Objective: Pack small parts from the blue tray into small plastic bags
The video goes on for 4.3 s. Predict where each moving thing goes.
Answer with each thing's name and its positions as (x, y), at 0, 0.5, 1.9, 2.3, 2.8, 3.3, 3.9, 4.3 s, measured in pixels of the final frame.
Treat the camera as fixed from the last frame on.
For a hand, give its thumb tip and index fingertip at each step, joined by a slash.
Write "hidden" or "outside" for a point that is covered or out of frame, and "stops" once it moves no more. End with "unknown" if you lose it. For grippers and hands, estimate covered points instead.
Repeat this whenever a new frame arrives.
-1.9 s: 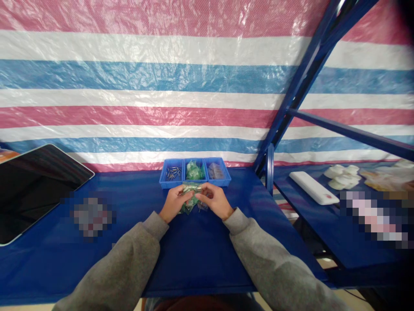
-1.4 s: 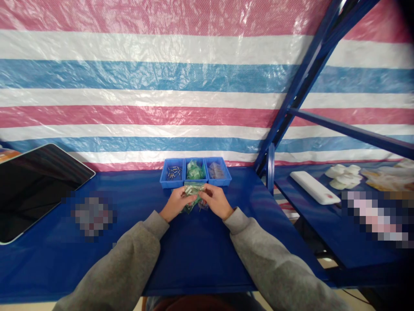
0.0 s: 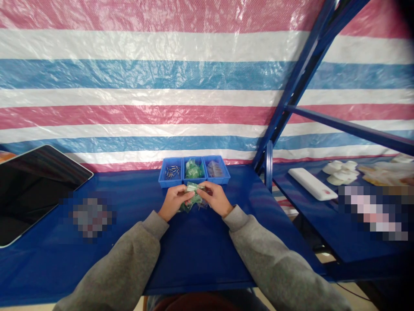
left hand: (195, 193)/(189, 200) (194, 192)/(192, 190) (195, 194)/(193, 196) (193, 191)/(191, 197) (191, 189)/(189, 197) (192, 189)/(191, 194) (191, 188)/(192, 187) (190, 188)/(191, 191)

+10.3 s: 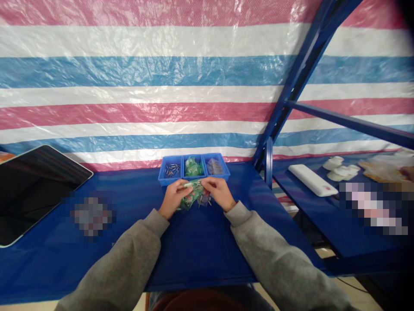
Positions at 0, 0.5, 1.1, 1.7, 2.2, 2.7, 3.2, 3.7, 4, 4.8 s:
left hand: (193, 189)/(191, 186) (194, 189)/(191, 186) (195, 192)/(191, 186) (195, 192)/(195, 191) (196, 192)/(195, 193) (191, 188)/(190, 195) (193, 187)/(195, 191) (193, 188)/(192, 198) (192, 187)/(193, 192) (192, 188)/(193, 191)
right hand: (201, 183)/(199, 186) (200, 184)/(201, 185) (199, 187)/(200, 187) (199, 186)/(201, 189) (198, 190)/(199, 190) (197, 190)/(197, 192) (197, 190)/(201, 195) (197, 190)/(204, 194) (197, 189)/(202, 193) (196, 187)/(195, 190)

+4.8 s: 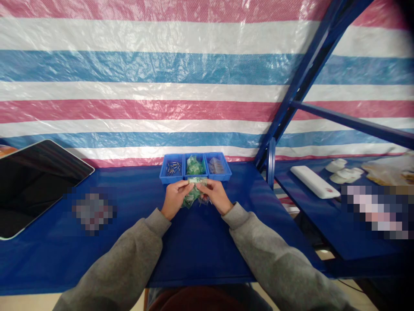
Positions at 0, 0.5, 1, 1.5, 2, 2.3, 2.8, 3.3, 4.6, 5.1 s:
left hand: (193, 186)/(194, 189) (194, 188)/(196, 181) (193, 187)/(194, 183) (194, 189)/(194, 186) (195, 190)/(196, 187) (193, 187)/(193, 184) (193, 189)/(196, 180) (195, 190)/(197, 184) (195, 189)/(192, 193) (194, 187)/(192, 193)
right hand: (198, 185)/(196, 188) (198, 189)/(199, 191) (198, 187)/(198, 187) (198, 186)/(198, 189) (197, 189)/(200, 191) (199, 185)/(198, 189) (197, 188)/(197, 188) (199, 187)/(199, 189) (200, 186)/(197, 180) (201, 183)/(200, 187)

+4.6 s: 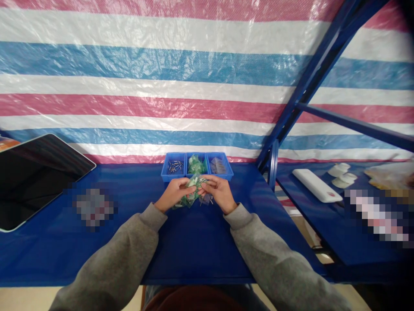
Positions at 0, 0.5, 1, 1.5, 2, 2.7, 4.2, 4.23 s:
right hand: (202, 185)/(199, 178) (204, 182)/(202, 186) (206, 181)/(204, 187) (205, 182)/(204, 185) (204, 185)/(205, 190) (203, 187)/(204, 189) stops

